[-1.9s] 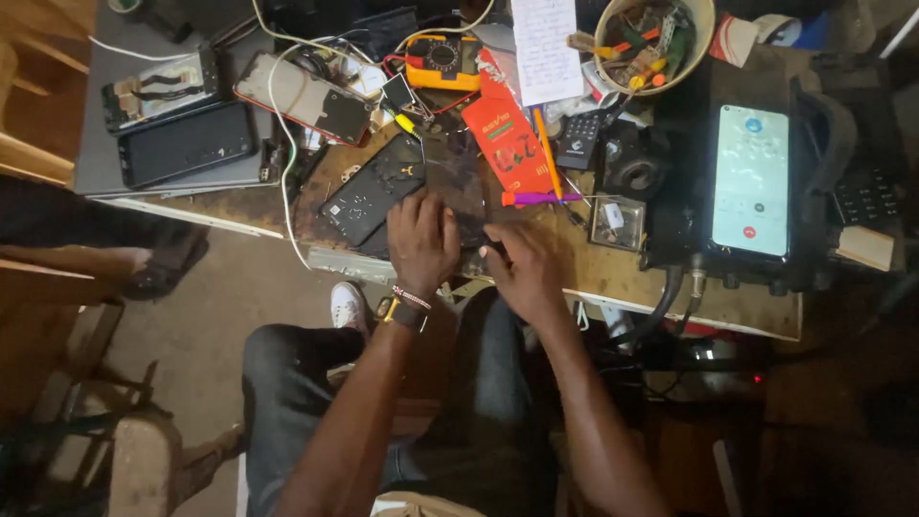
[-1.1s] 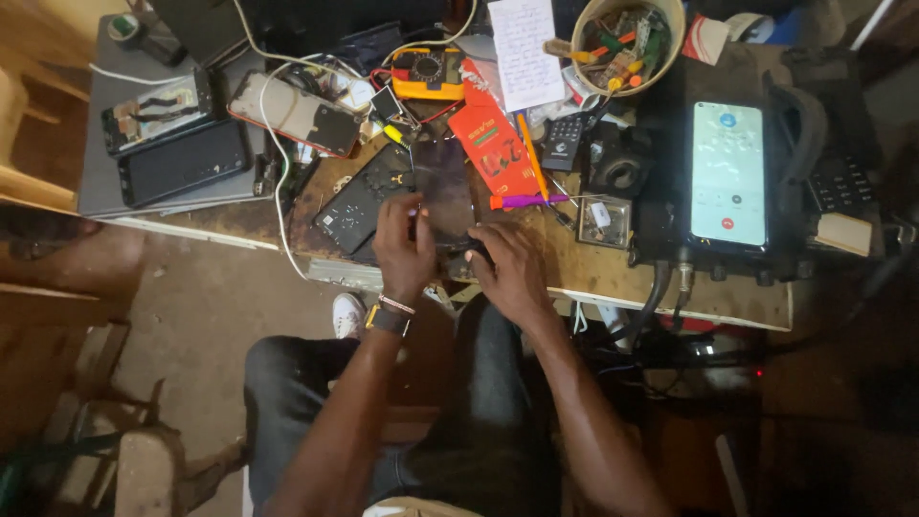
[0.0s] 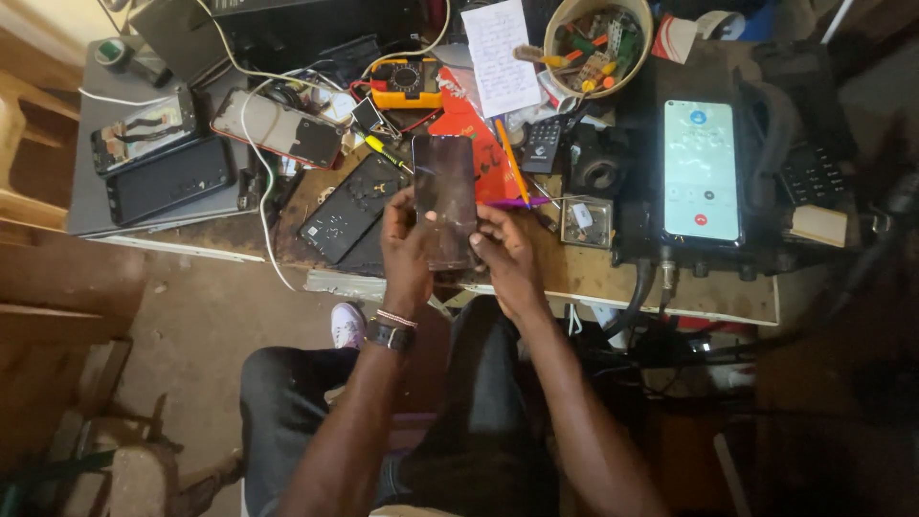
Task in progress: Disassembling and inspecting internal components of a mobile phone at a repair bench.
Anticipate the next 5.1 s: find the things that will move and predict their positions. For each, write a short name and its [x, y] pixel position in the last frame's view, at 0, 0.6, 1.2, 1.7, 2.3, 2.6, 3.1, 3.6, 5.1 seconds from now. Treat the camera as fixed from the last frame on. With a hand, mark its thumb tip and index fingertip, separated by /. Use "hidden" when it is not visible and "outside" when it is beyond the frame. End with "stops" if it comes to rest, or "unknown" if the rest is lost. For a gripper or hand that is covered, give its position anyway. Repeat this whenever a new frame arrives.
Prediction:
smartphone with exposed back internals: [445, 203] [432, 220] [435, 221] stops
left hand: [433, 210]/[414, 187] [400, 196]/[451, 195] [406, 198]/[452, 200] stops
right hand: [471, 236]/[479, 209] [465, 232]/[462, 222] [468, 237]/[464, 229] [469, 236]/[465, 229] [468, 238]/[464, 231] [466, 234]/[462, 230] [467, 235]/[466, 226] stops

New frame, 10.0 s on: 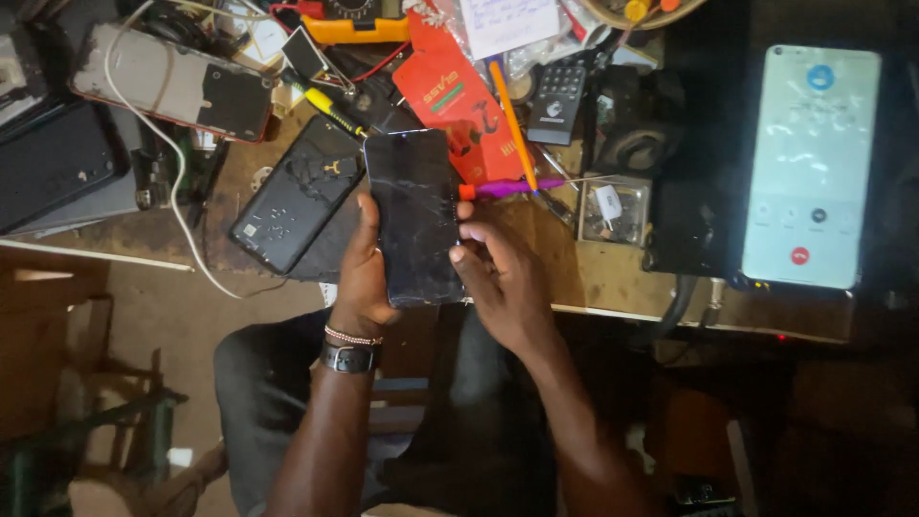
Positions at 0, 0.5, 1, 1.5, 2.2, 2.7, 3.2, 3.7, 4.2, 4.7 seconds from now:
smartphone with exposed back internals: [415, 217] [415, 213] [416, 211] [415, 216] [421, 227] [418, 233] [416, 235] [435, 223] [382, 235] [384, 235]
left hand: [368, 188]/[441, 194] [368, 190]/[437, 194] [365, 186]/[430, 191] [367, 190]/[434, 191] [364, 183]/[432, 194] [366, 196]/[439, 205] [376, 203]/[441, 209] [392, 214]/[406, 182] [320, 209]/[419, 192] [316, 212]/[427, 184]
right hand: [454, 251]/[459, 232] [457, 250]/[457, 232] [454, 250]/[457, 229] [456, 256]/[460, 229] [460, 260]/[463, 237] [457, 267]/[459, 246] [451, 265]/[454, 244] [471, 258]/[473, 233] [444, 271]/[431, 249] [463, 254]/[460, 235]

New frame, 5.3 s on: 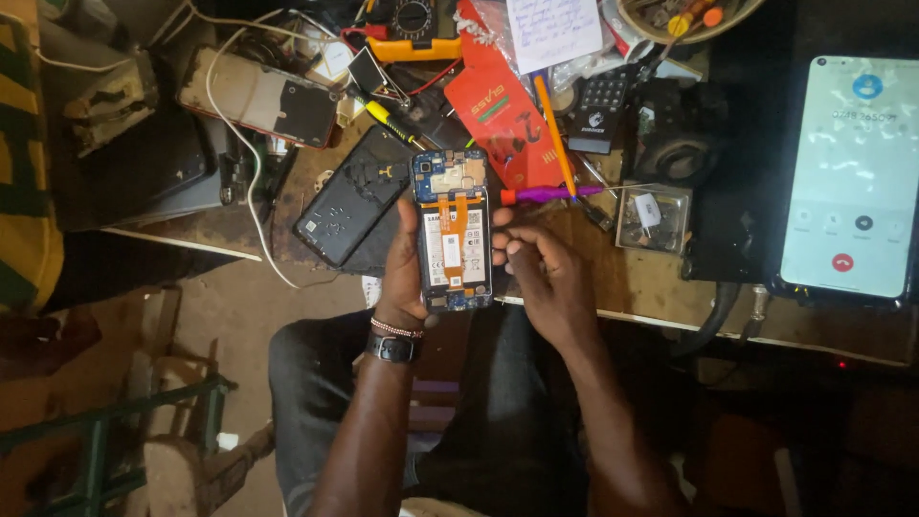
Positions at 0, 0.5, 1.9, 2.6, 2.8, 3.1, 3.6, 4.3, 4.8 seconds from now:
smartphone with exposed back internals: [452, 230] [453, 228] [474, 238] [471, 240] [470, 241] [480, 237] [485, 233] [499, 235] [505, 227]
left hand: [408, 206]/[486, 205] [409, 198]/[487, 198] [407, 199]/[497, 190] [427, 206]/[497, 202] [426, 210]/[491, 208] [443, 212]/[491, 199] [473, 244]/[475, 223] [502, 273]/[492, 235] [520, 267]/[504, 240]
right hand: [513, 244]/[502, 236] [511, 239]/[498, 234] [518, 248]/[518, 228] [522, 250]/[526, 228] [513, 253]/[519, 230] [510, 252]/[497, 249] [501, 257]/[490, 244] [513, 255]/[504, 247] [530, 249]/[518, 231]

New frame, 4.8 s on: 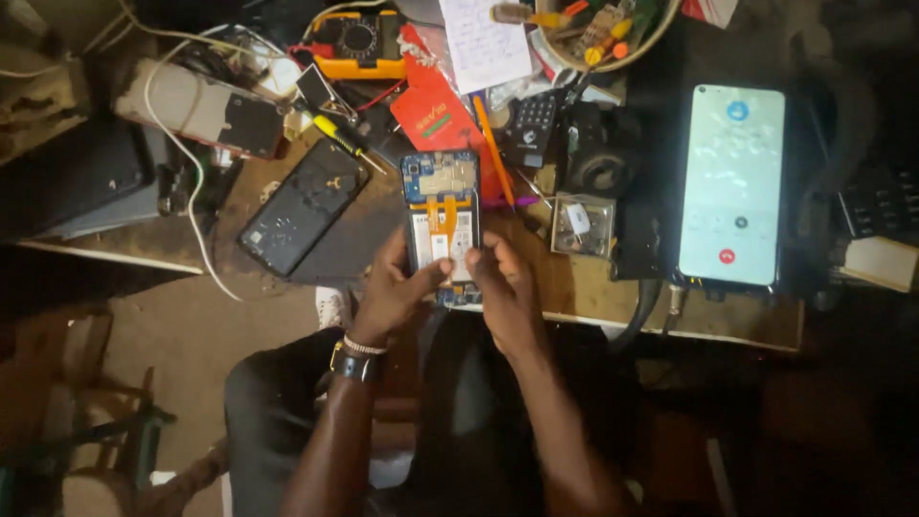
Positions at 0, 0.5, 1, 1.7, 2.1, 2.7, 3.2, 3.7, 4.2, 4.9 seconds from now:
smartphone with exposed back internals: [442, 228] [433, 224] [450, 219] [457, 217] [459, 220] [460, 216] [455, 219] [467, 220] [482, 222] [475, 230]
left hand: [457, 265]/[443, 241] [435, 248]/[432, 234] [456, 258]/[452, 244] [470, 260]/[465, 240] [461, 276]/[459, 258] [461, 277]/[456, 262] [453, 271]/[452, 261] [468, 265]/[461, 263] [484, 266]/[492, 249] [473, 276]/[466, 268]
right hand: [465, 248]/[456, 233] [458, 241]/[450, 225] [471, 238]/[458, 220] [480, 237]/[469, 228] [478, 236]/[473, 223] [480, 245]/[479, 222] [479, 250]/[473, 227] [493, 254]/[489, 233] [510, 258]/[501, 238] [496, 265]/[492, 246]

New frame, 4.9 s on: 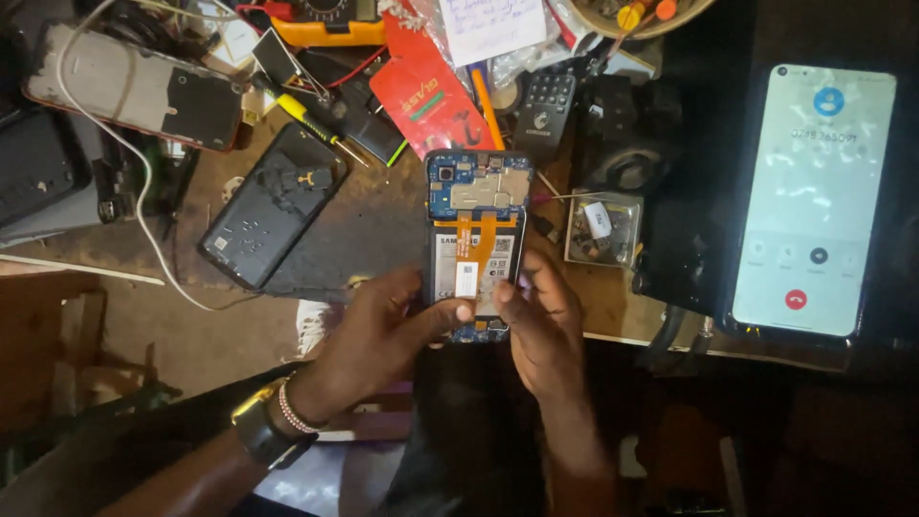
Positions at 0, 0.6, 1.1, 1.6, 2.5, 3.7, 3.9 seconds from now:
smartphone with exposed back internals: [477, 246] [479, 244] [482, 244] [417, 238] [482, 238] [453, 249] [448, 253]
left hand: [475, 307]/[466, 291] [473, 308]/[471, 290] [472, 306]/[457, 258] [346, 226]/[475, 266] [427, 215]/[493, 239] [399, 221]/[484, 249] [388, 224]/[473, 250]
right hand: [503, 290]/[497, 261] [504, 290]/[498, 256] [498, 291]/[497, 244] [560, 297]/[528, 268] [546, 288]/[535, 268] [481, 308]/[505, 248] [488, 314]/[507, 256]

